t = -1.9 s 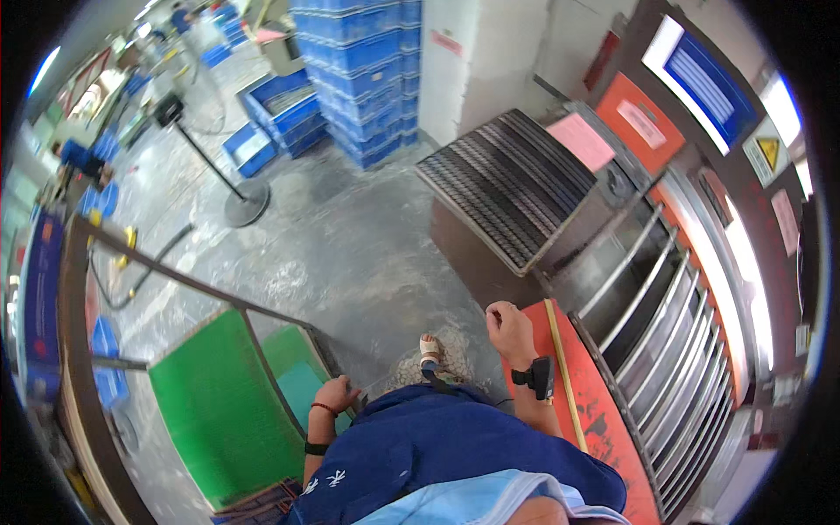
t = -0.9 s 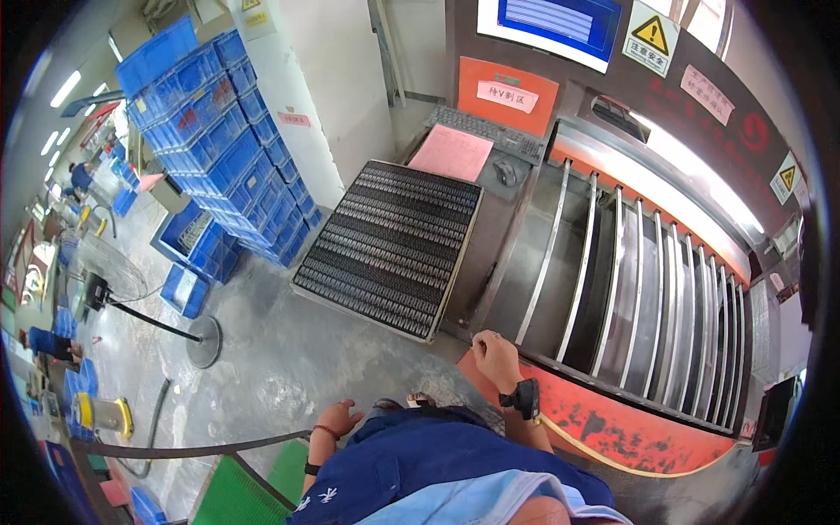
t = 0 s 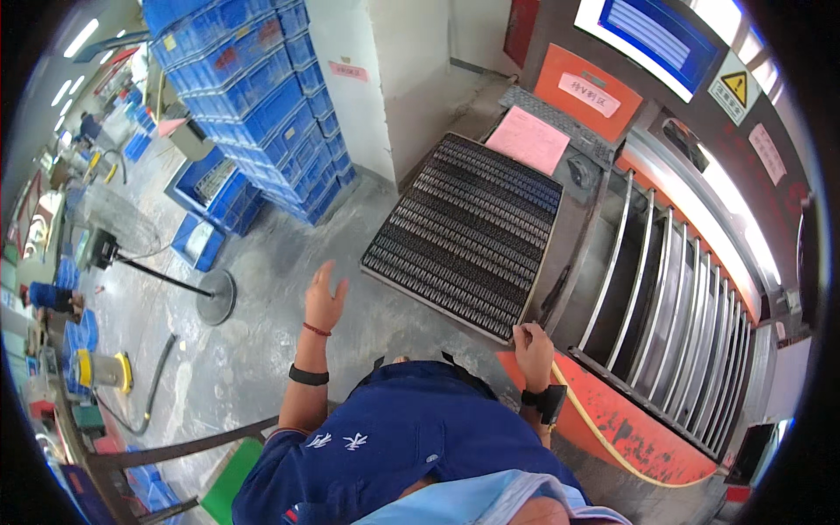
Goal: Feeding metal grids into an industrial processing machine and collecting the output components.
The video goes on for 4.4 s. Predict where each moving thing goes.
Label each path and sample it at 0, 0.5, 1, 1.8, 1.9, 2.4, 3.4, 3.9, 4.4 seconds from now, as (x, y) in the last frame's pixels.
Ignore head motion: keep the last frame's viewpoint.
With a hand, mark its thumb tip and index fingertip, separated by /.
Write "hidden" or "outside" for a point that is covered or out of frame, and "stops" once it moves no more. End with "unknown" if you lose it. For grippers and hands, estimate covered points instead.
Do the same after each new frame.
black patterned grid panel: (467, 234) (467, 234) (465, 231) (467, 235) (467, 235) (467, 233) (469, 237) (481, 266) (493, 240)
left hand: (345, 282)/(334, 265) (374, 277)/(367, 256) (359, 275)/(363, 256) (355, 276)/(367, 262) (355, 276)/(367, 262) (356, 276)/(366, 261) (356, 285)/(366, 274) (422, 347)/(442, 316) (378, 278)/(380, 262)
right hand: (517, 329)/(524, 330) (509, 342)/(523, 332) (512, 341)/(524, 333) (518, 343)/(529, 333) (519, 344)/(529, 334) (518, 342)/(525, 337) (517, 355)/(520, 349) (523, 381)/(519, 385) (561, 382)/(551, 389)

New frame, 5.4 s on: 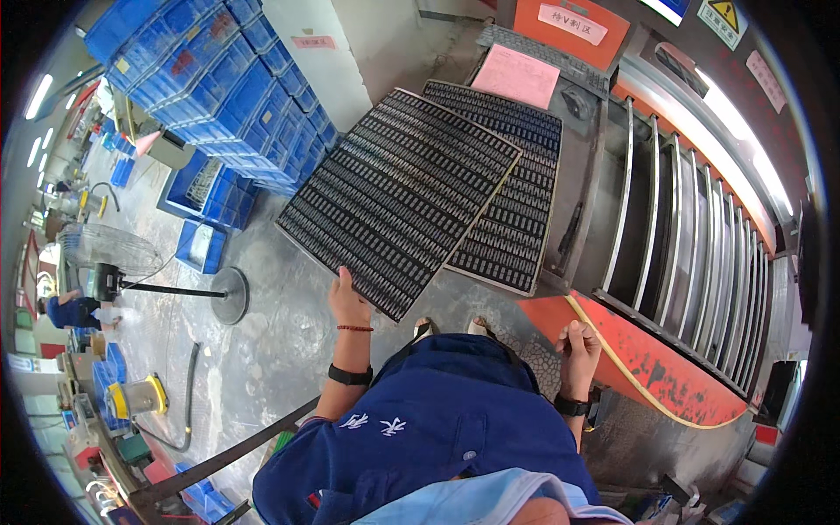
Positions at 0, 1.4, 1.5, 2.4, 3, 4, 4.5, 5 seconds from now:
black patterned grid panel: (398, 197) (394, 214) (396, 215) (416, 220) (323, 195) (388, 210) (441, 210) (441, 210)
black patterned grid panel: (514, 197) (514, 197) (514, 197) (514, 197) (514, 197) (647, 206) (655, 284) (643, 348)
left hand: (344, 268)/(352, 270) (422, 287)/(430, 293) (424, 287)/(433, 294) (356, 276)/(363, 263) (283, 286)/(284, 270) (366, 285)/(373, 277) (390, 284)/(377, 263) (487, 283)/(490, 243)
right hand: (578, 323)/(569, 336) (526, 321)/(517, 323) (511, 323)/(505, 322) (518, 307)/(521, 310) (522, 288)/(534, 282) (762, 323)/(759, 311) unknown

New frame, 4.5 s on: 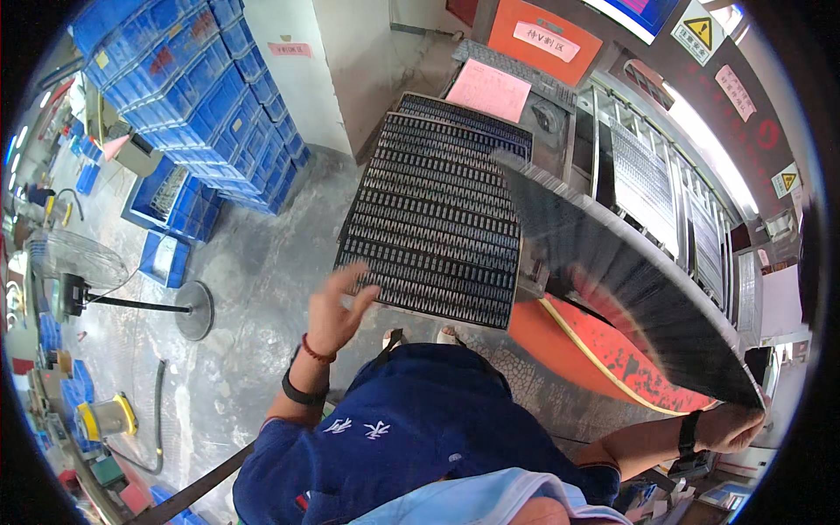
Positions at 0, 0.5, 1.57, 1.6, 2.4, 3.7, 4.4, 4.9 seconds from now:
black patterned grid panel: (437, 217) (437, 217) (437, 217) (437, 217) (528, 197) (436, 176) (439, 167) hidden
black patterned grid panel: (630, 282) (627, 330) (476, 216) (476, 216) (413, 243) (340, 246) (348, 231) (359, 230)
black patterned grid panel: (466, 118) (466, 118) (466, 118) (466, 118) (466, 118) (473, 193) (535, 192) (477, 204)
left hand: (377, 293)/(362, 273) (478, 288)/(479, 250) (340, 252)/(322, 250) (335, 251)/(315, 249) (326, 277)/(315, 295) (257, 289)/(255, 312) (267, 273)/(265, 289) (327, 244)/(324, 259)
right hand: (758, 418)/(765, 399) (744, 445)/(753, 407) (564, 306)/(564, 303) (554, 301)/(556, 298) (508, 297)/(518, 295) (524, 274)/(521, 292) (637, 268)/(634, 266) (446, 327)/(439, 306)

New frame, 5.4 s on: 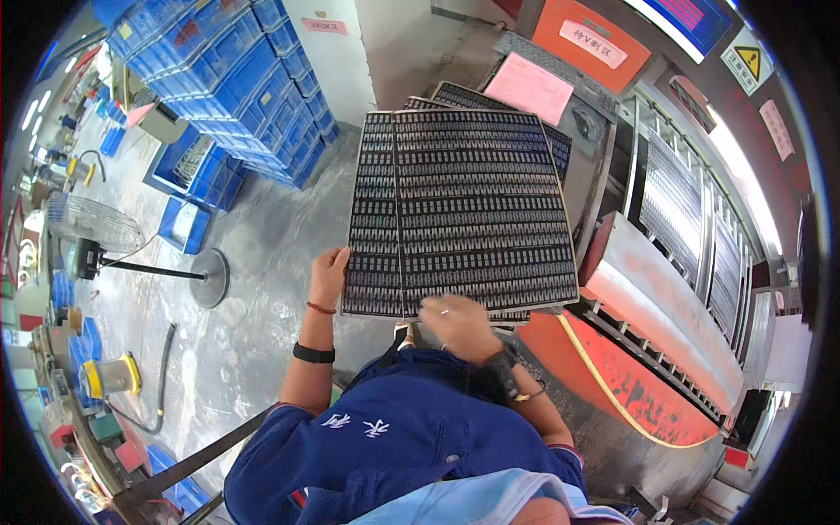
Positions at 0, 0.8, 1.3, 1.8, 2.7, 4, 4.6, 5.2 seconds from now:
black patterned grid panel: (374, 217) (370, 221) (367, 196) hidden hidden hidden hidden hidden
black patterned grid panel: (483, 210) (474, 215) (450, 212) (397, 212) (395, 217) (363, 190) (360, 182) (384, 167)
black patterned grid panel: (556, 147) (556, 147) (556, 147) (556, 147) (547, 204) (462, 205) (449, 199) (478, 219)
left hand: (345, 250)/(351, 258) (346, 254)/(347, 258) (368, 269)/(349, 253) (303, 252)/(296, 252) (297, 253)/(292, 253) (335, 219)/(332, 227) (346, 232)/(332, 238) (353, 246)/(339, 257)
right hand: (437, 323)/(433, 314) (563, 298)/(569, 292) (525, 319)/(533, 313) (509, 314)/(524, 307) (614, 303)/(605, 302) (550, 288)/(563, 287) (523, 296)/(541, 291) (518, 335)/(535, 323)

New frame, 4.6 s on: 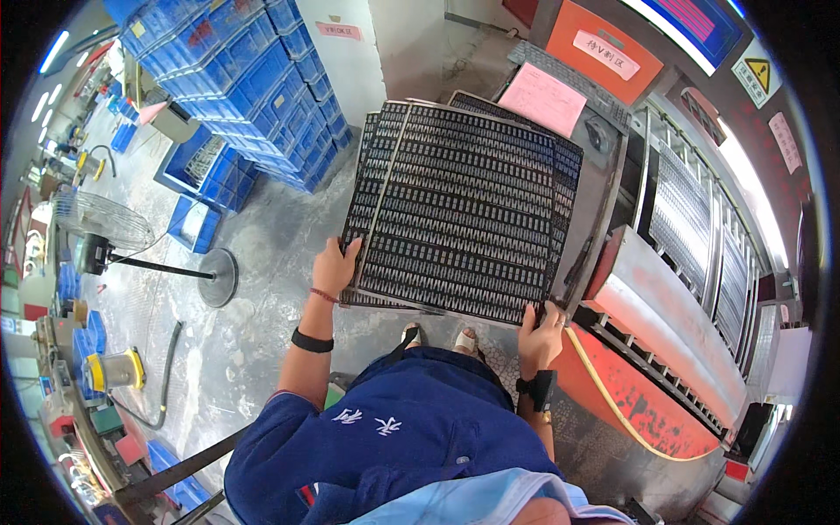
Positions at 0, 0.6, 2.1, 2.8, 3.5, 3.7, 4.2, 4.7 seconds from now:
black patterned grid panel: (374, 190) (395, 176) hidden hidden hidden hidden hidden hidden
black patterned grid panel: (462, 210) (487, 230) (498, 211) stops
black patterned grid panel: (681, 213) (681, 213) (681, 213) (681, 213) (681, 213) (681, 213) (679, 219) (718, 272)
left hand: (359, 240)/(344, 245) (365, 254)/(350, 264) (599, 359)/(606, 348) (609, 348)/(615, 339) (619, 364)/(625, 358) (630, 381)/(636, 375) stops
right hand: (532, 308)/(550, 303) (525, 346)/(543, 335) (699, 403)/(700, 401) (740, 368)/(737, 368) (707, 288)/(703, 283) (696, 282)/(693, 279) (692, 269)/(689, 274) (737, 323)/(730, 321)

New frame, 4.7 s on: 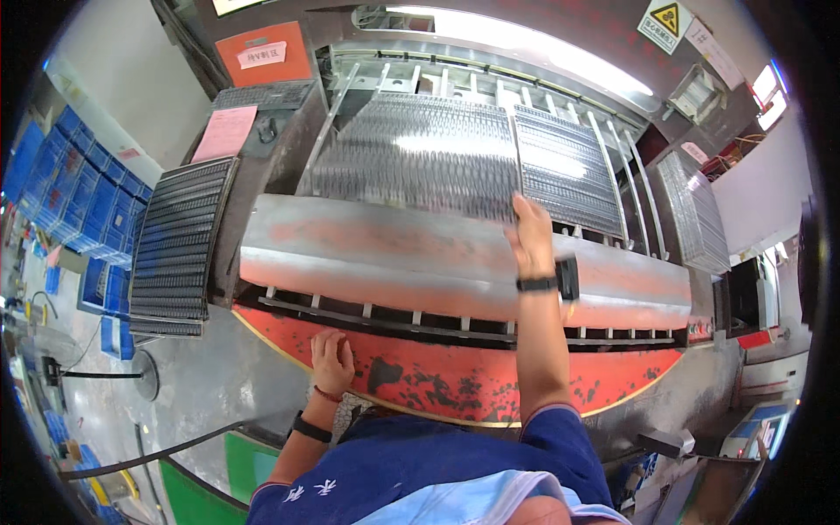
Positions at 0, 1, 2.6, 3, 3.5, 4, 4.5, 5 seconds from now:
black patterned grid panel: (423, 155) (454, 299) (443, 310) (451, 298) (454, 298) (459, 301) (426, 314) (485, 394)
black patterned grid panel: (568, 168) (568, 168) (562, 173) (568, 164) (582, 156) (636, 179) (538, 286) (473, 310)
left hand: (345, 345)/(342, 336) (372, 372)/(362, 372) (335, 373)/(349, 372) (334, 375)/(354, 372) (338, 371)/(358, 370) (346, 368)/(363, 367) (354, 368)/(371, 366) (365, 366)/(378, 365)
right hand: (518, 194)/(508, 199) (649, 282)/(645, 287) (612, 219)/(610, 207) (630, 193)/(624, 198) (641, 177)/(636, 176) (700, 208)/(696, 203) (632, 323)/(628, 314) (564, 347)/(560, 344)

